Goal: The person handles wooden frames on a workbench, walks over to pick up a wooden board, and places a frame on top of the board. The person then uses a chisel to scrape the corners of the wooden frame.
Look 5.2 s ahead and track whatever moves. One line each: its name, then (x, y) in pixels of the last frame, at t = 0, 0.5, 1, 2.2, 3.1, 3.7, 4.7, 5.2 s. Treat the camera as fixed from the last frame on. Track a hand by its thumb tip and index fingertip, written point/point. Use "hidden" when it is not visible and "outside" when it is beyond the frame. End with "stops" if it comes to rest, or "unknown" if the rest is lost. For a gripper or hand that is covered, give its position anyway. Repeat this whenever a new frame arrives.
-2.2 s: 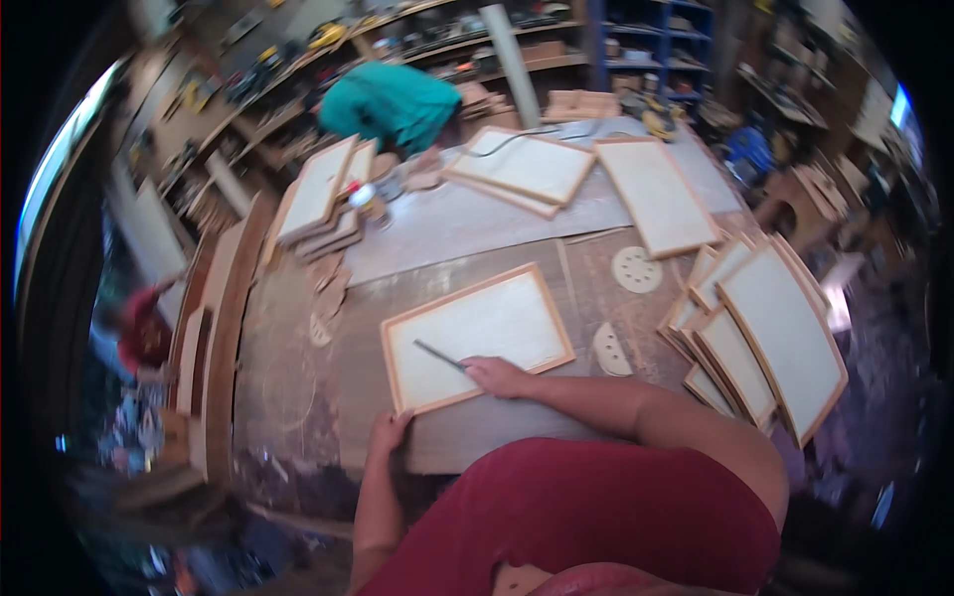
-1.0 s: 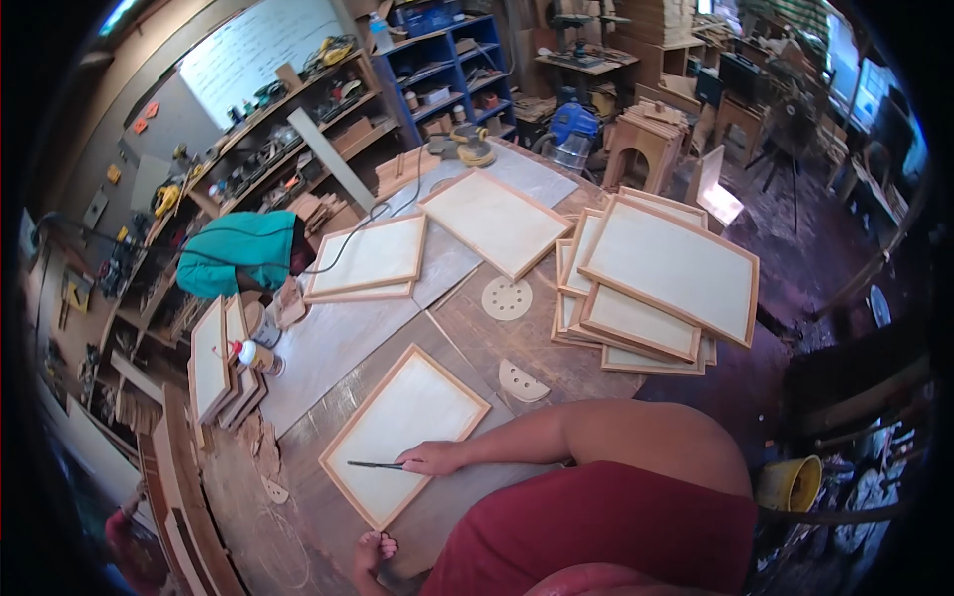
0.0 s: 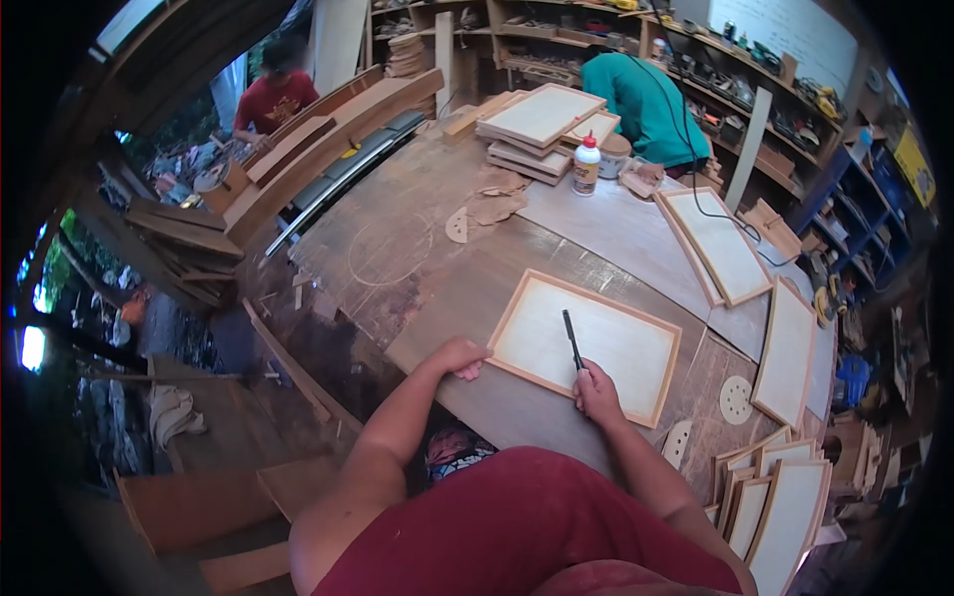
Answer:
wooden frame with white panel: (586, 344) (586, 344) (586, 344) (586, 344) (586, 344) (586, 344) (573, 370) (573, 373)
chisel with wooden handle: (577, 355) (579, 355) (579, 353) (576, 357) (563, 375) (559, 380) (627, 395) (667, 412)
left hand: (491, 347)/(478, 361) (490, 345)/(477, 361) (488, 346)/(475, 364) (463, 339)/(462, 345) (459, 340)/(459, 342) (465, 339)/(464, 341) (500, 322)/(494, 320) (510, 312)/(508, 306)
right hand: (579, 368)/(574, 357) (580, 366)/(576, 356) (576, 367)/(574, 355) (572, 365)/(569, 359) (561, 377)/(554, 375) (551, 386)/(550, 382) (628, 410)/(631, 396) (657, 427)/(666, 423)

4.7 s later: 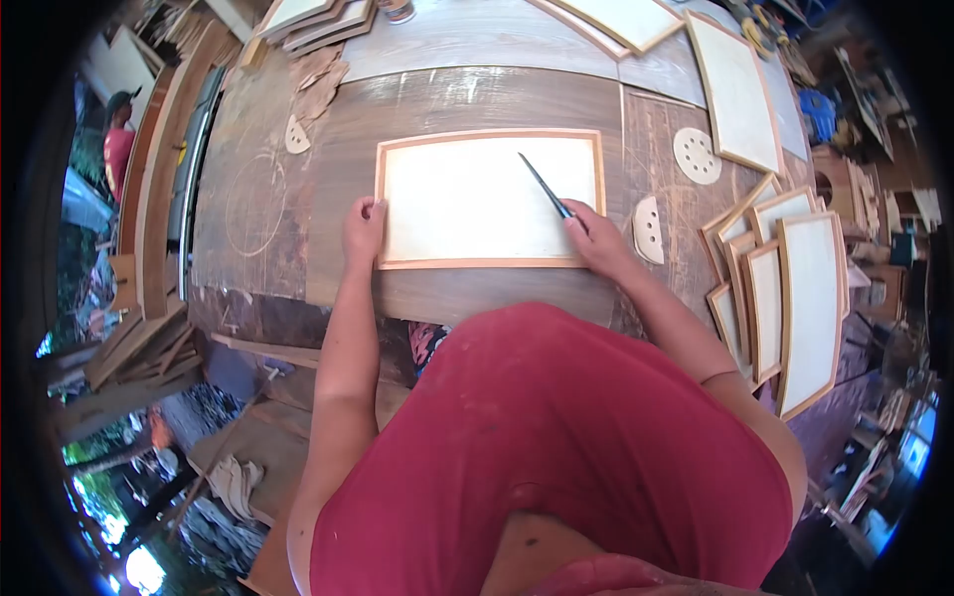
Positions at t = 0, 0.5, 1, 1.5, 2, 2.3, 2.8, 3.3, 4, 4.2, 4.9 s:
wooden frame with white panel: (490, 198) (494, 202) (490, 188) (470, 175) (478, 188) (492, 221) (499, 237) (493, 220) (507, 211) (507, 212) (498, 214)
chisel with wooden handle: (558, 203) (618, 200) (630, 211) (632, 198) (637, 201) (647, 194) (649, 189) (665, 185) (677, 181) (675, 181) (649, 180)
left hand: (381, 200)/(376, 200) (384, 183)/(380, 178) (373, 167)/(372, 167) (307, 191)/(322, 189) (267, 228)/(289, 194) (262, 248)/(325, 223) (339, 199)/(358, 191) (359, 193)/(337, 163) (364, 188)/(346, 158) (367, 188)/(349, 160) (382, 190)/(366, 165)
right hand: (566, 220)/(563, 201) (615, 223)/(624, 213) (620, 218)/(616, 225) (622, 197)/(609, 196) (630, 198)/(613, 197) (640, 194)/(623, 193) (632, 195)/(617, 182) (643, 190)/(642, 189) (657, 186)/(656, 183) (657, 186)/(656, 181) (632, 183)/(629, 178)

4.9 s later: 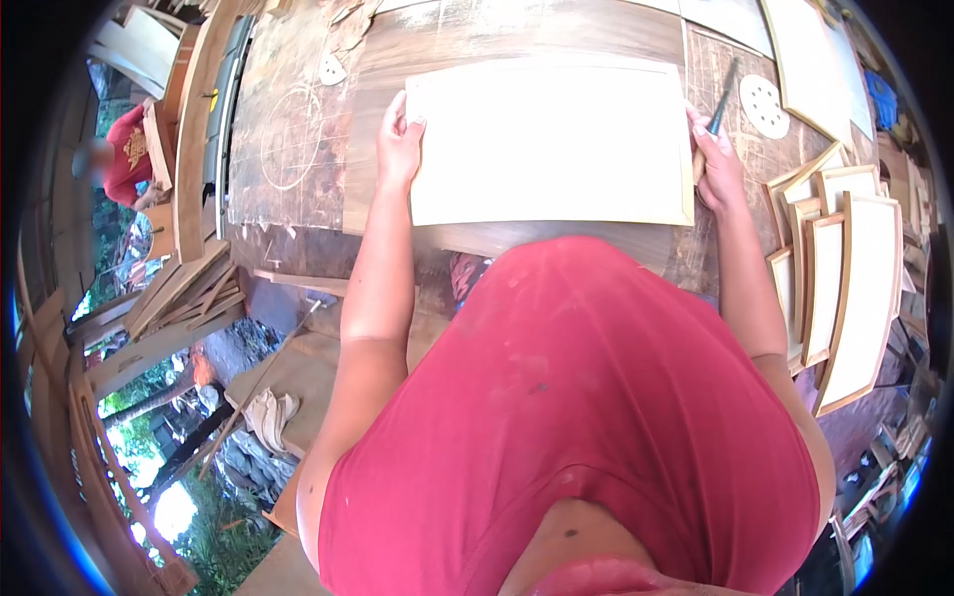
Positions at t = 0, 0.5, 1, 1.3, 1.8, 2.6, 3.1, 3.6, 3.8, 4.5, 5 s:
wooden frame with white panel: (549, 142) (540, 132) (529, 125) (494, 111) (475, 112) stops
chisel with wooden handle: (715, 121) (692, 112) (660, 150) (627, 151) (641, 183) (617, 196) (619, 195) (620, 193) (619, 191) (610, 187) (611, 188)
left hand: (421, 114)/(404, 89) (414, 119)/(399, 99) (447, 59)/(424, 34) (521, 77)/(513, 47) (565, 127)/(557, 91) (566, 185)/(581, 172) (561, 180)/(588, 174) (561, 180)/(588, 175) (561, 181)/(587, 176) (561, 181)/(585, 174) (557, 185)/(578, 173)
right hand: (697, 122)/(693, 116) (675, 111)/(673, 116) (641, 151)/(637, 149) (613, 150)/(606, 147) (648, 194)/(645, 187) (635, 231)/(620, 196) (638, 223)/(620, 193) (641, 219)/(621, 189) (641, 217)/(620, 187) (634, 212)/(614, 186) (632, 213)/(614, 187)

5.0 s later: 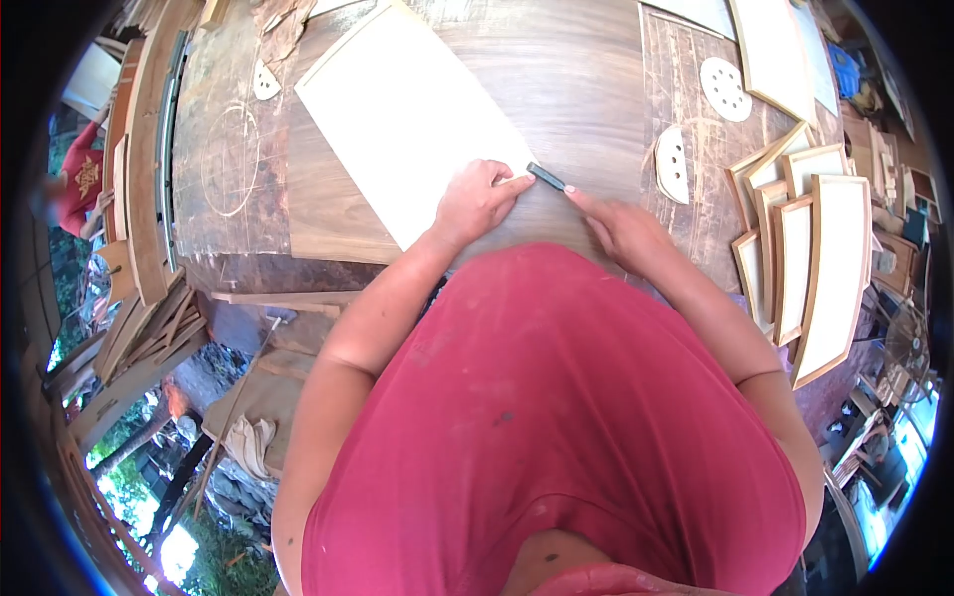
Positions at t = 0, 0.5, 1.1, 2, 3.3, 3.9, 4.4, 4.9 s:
chisel with wooden handle: (568, 189) (583, 196) (579, 192) (579, 189) (565, 183) (570, 187) (574, 187) (595, 179)
left hand: (510, 189)/(533, 176) (518, 186)/(530, 170) (518, 186)/(505, 177) (513, 184)/(547, 175) (511, 184)/(544, 174) (510, 179)/(540, 173) (510, 179)/(542, 171) (513, 181)/(535, 164)
right hand: (593, 214)/(571, 187) (607, 223)/(587, 193) (603, 217)/(582, 191) (609, 216)/(585, 189) (594, 208)/(570, 183) (595, 209)/(572, 183) (596, 206)/(572, 182) (616, 209)/(596, 177)

